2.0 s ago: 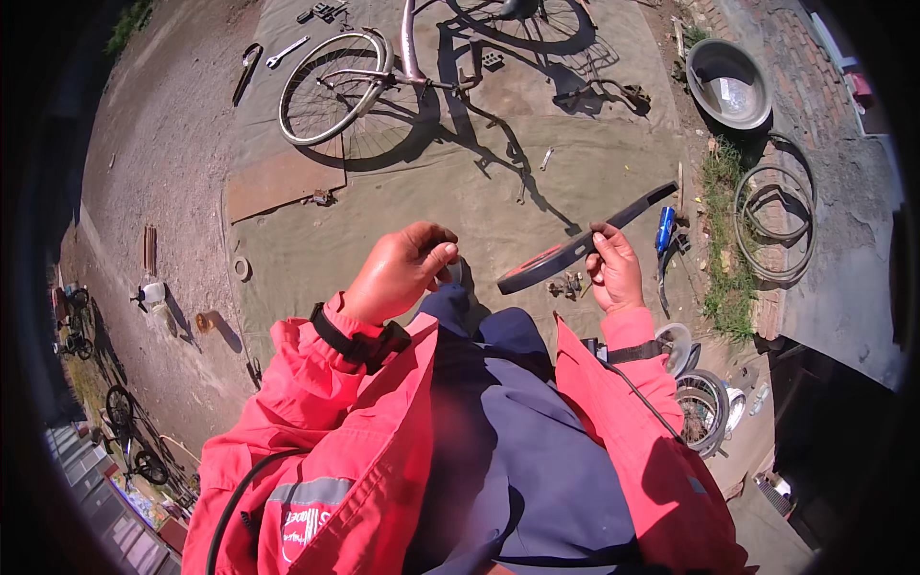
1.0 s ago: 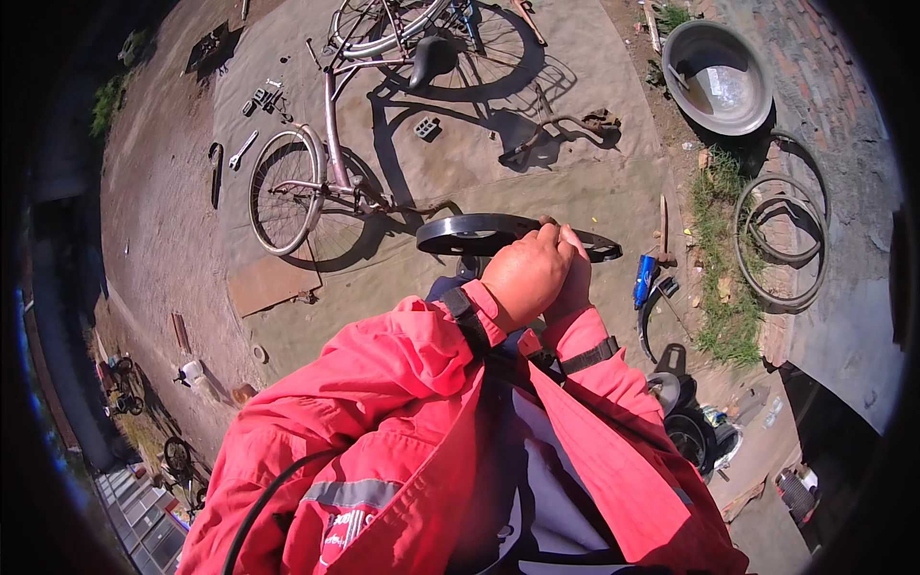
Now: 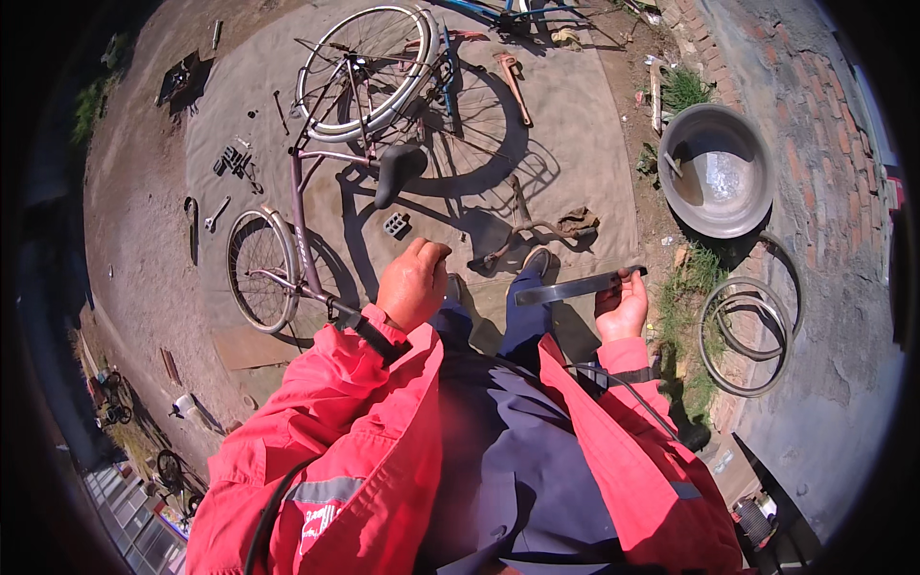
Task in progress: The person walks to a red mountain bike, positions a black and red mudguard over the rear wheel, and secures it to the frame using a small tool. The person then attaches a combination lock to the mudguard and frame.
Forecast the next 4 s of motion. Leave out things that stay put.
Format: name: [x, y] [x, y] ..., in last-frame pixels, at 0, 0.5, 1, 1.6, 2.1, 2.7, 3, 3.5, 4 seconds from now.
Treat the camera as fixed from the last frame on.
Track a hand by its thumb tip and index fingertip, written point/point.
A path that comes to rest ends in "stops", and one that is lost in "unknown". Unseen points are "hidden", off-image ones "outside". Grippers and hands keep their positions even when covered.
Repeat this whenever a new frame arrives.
black and red chain guard: [578, 286] [616, 190] [573, 98] [555, 92] [569, 84] [558, 78] [562, 81] [631, 51] [677, 73]
screwdriver with red and white handle: hidden hidden hidden hidden hidden hidden [455, 136] [512, 50] outside
left hand: [438, 266]/[444, 256] [411, 215]/[411, 210] [422, 143]/[424, 139] [449, 149]/[441, 141] [434, 149]/[422, 145] [439, 149]/[437, 149] [465, 141]/[466, 143] [524, 57]/[507, 63] [553, 13]/[543, 9]
right hand: [638, 271]/[626, 268] [667, 168]/[653, 163] [619, 69]/[604, 73] [580, 71]/[572, 78] [595, 57]/[588, 67] [584, 52]/[576, 60] [588, 62]/[580, 70] [656, 38]/[646, 40] [705, 47]/[697, 51]

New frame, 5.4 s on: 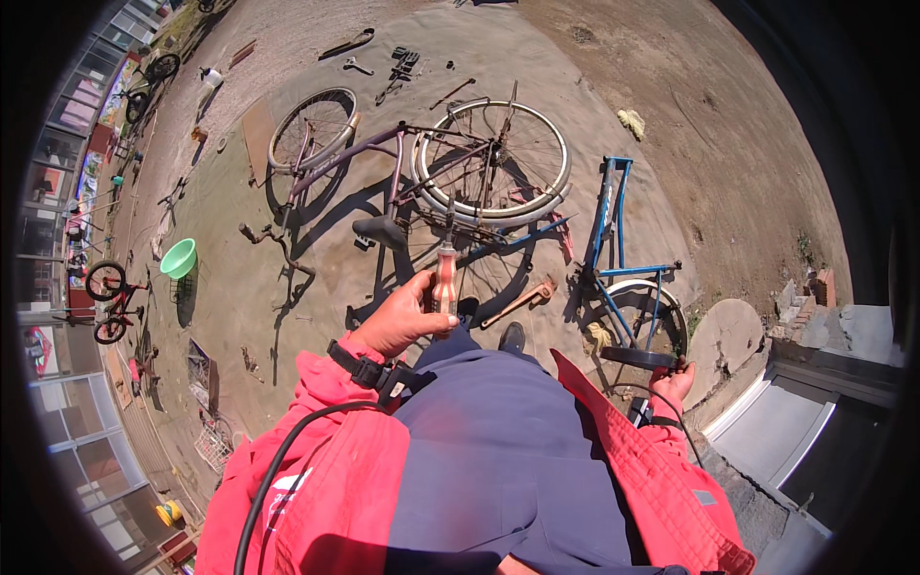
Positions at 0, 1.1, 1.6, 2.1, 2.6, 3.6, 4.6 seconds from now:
black and red chain guard: [640, 358] [640, 336] [641, 338] [636, 340] [627, 324] [477, 174] [289, 152]
screwdriver with red and white handle: [447, 259] [384, 351] [387, 352] [384, 362] [358, 367] [313, 417] [266, 409]
left hand: [454, 318]/[452, 288] [404, 376]/[392, 360] [407, 376]/[395, 360] [404, 384]/[392, 370] [379, 385]/[367, 375] [339, 422]/[326, 417] [280, 407]/[275, 408]
right hand: [693, 362]/[682, 358] [695, 329]/[683, 328] [694, 334]/[682, 330] [690, 333]/[678, 329] [683, 313]/[671, 310] [535, 130]/[510, 133] [289, 105]/[281, 113]

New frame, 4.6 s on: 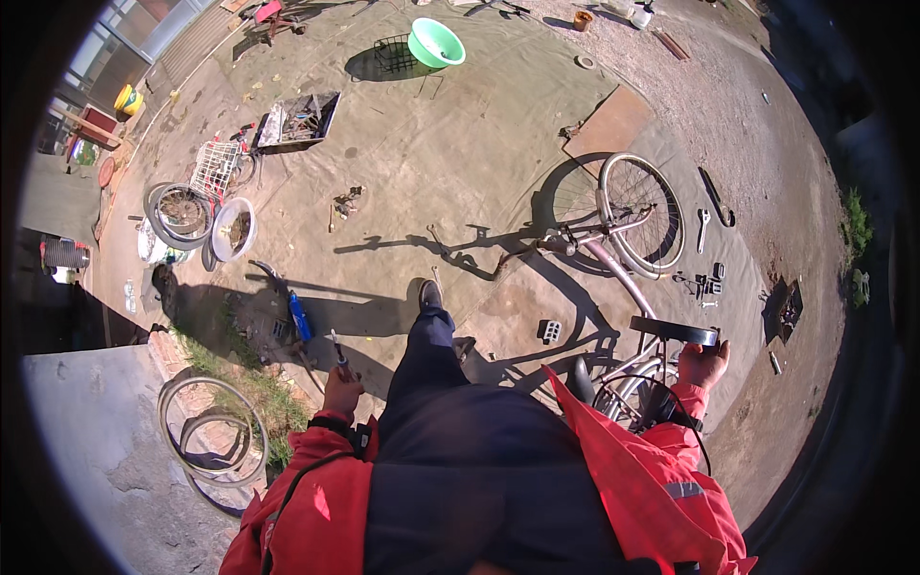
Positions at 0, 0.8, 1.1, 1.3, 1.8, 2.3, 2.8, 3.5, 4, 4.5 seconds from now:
black and red chain guard: [674, 331] [587, 107] [548, 53] [534, 39] [497, 0] outside outside outside outside outside
screwdriver with red and white handle: [341, 359] [293, 204] [283, 141] [285, 122] [282, 58] [270, 39] [259, 36] [237, 19] [240, 17] [253, 32]
left hand: [360, 386]/[351, 374] [311, 222]/[304, 212] [304, 155]/[295, 150] [305, 134]/[296, 130] [296, 62]/[291, 63] [277, 40]/[276, 46] [263, 35]/[264, 39] [239, 18]/[240, 22] [244, 14]/[244, 18] [258, 30]/[255, 34]
right hand: [726, 342]/[718, 325] [644, 97]/[632, 92] [599, 42]/[587, 38] [582, 24]/[569, 19] outside outside outside outside outside outside

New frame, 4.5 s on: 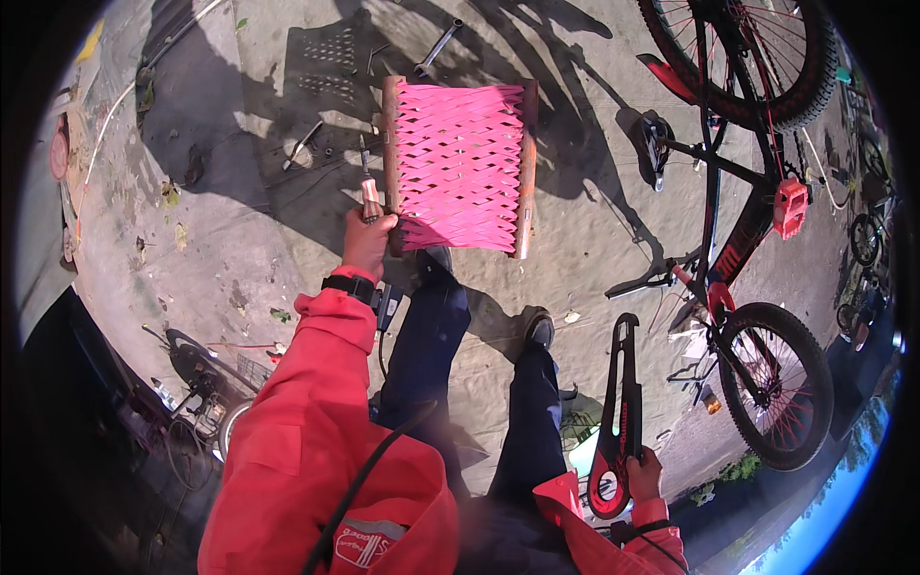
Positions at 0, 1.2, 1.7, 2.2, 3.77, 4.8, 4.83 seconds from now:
black and red chain guard: [620, 417] [673, 39] hidden outside outside hidden hidden
screwdriver with red and white handle: [368, 184] [74, 163] hidden hidden hidden hidden hidden
pink woven folding stool: [459, 167] [121, 81] hidden hidden hidden [830, 112] [829, 110]
left hand: [391, 216]/[377, 209] [92, 209]/[80, 194] unknown
right hand: [629, 457]/[631, 449] [742, 147]/[732, 142] unknown

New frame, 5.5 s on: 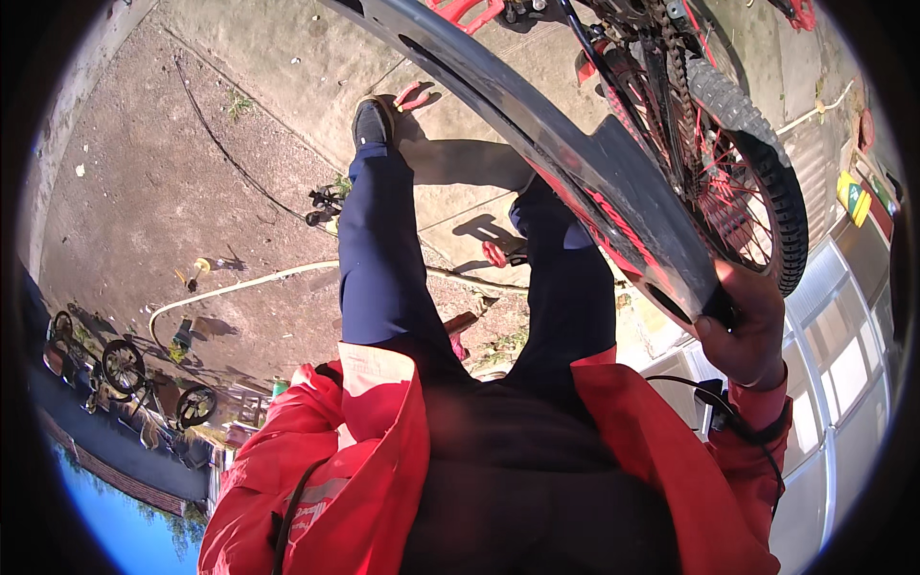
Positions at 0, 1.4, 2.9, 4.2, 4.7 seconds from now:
black and red chain guard: [575, 165] [454, 83] [503, 159] [575, 129] [558, 177]
screwdriver with red and white handle: hidden hidden [352, 49] [513, 93] [533, 149]
pink woven folding stool: [457, 338] [433, 265] [429, 216] stops
left hand: [362, 334]/[349, 333] [340, 231]/[329, 231] [404, 81]/[417, 60] [504, 173]/[508, 117] [482, 171]/[502, 141]
right hand: [699, 324]/[694, 266] [581, 203]/[582, 143] [554, 252]/[556, 214] [544, 173]/[541, 146] [596, 202]/[631, 183]

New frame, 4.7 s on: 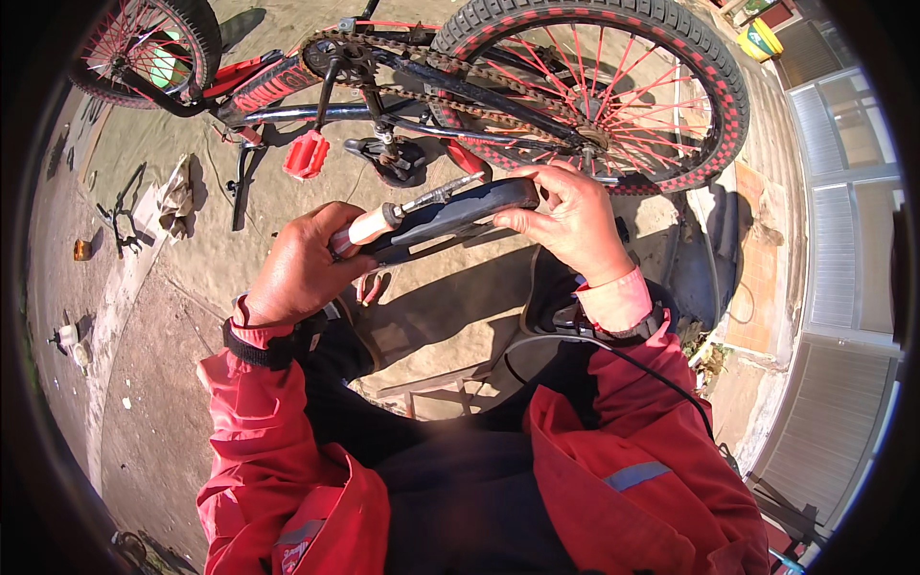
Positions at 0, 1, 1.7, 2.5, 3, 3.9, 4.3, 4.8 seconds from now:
black and red chain guard: [438, 223] [422, 273] [431, 252] [417, 161] [425, 100] [428, 100] stops
screwdriver with red and white handle: [395, 214] [283, 164] [208, 216] [182, 150] [225, 74] [247, 62] stops
left hand: [366, 263]/[362, 224] [304, 221]/[296, 197] [235, 223]/[236, 228] [221, 155]/[215, 158] [266, 86]/[257, 82] [289, 79]/[278, 82] stops
right hand: [501, 219]/[519, 176] [513, 278]/[502, 270] [578, 237]/[544, 208] [628, 187]/[617, 168] [627, 162]/[621, 153] stops

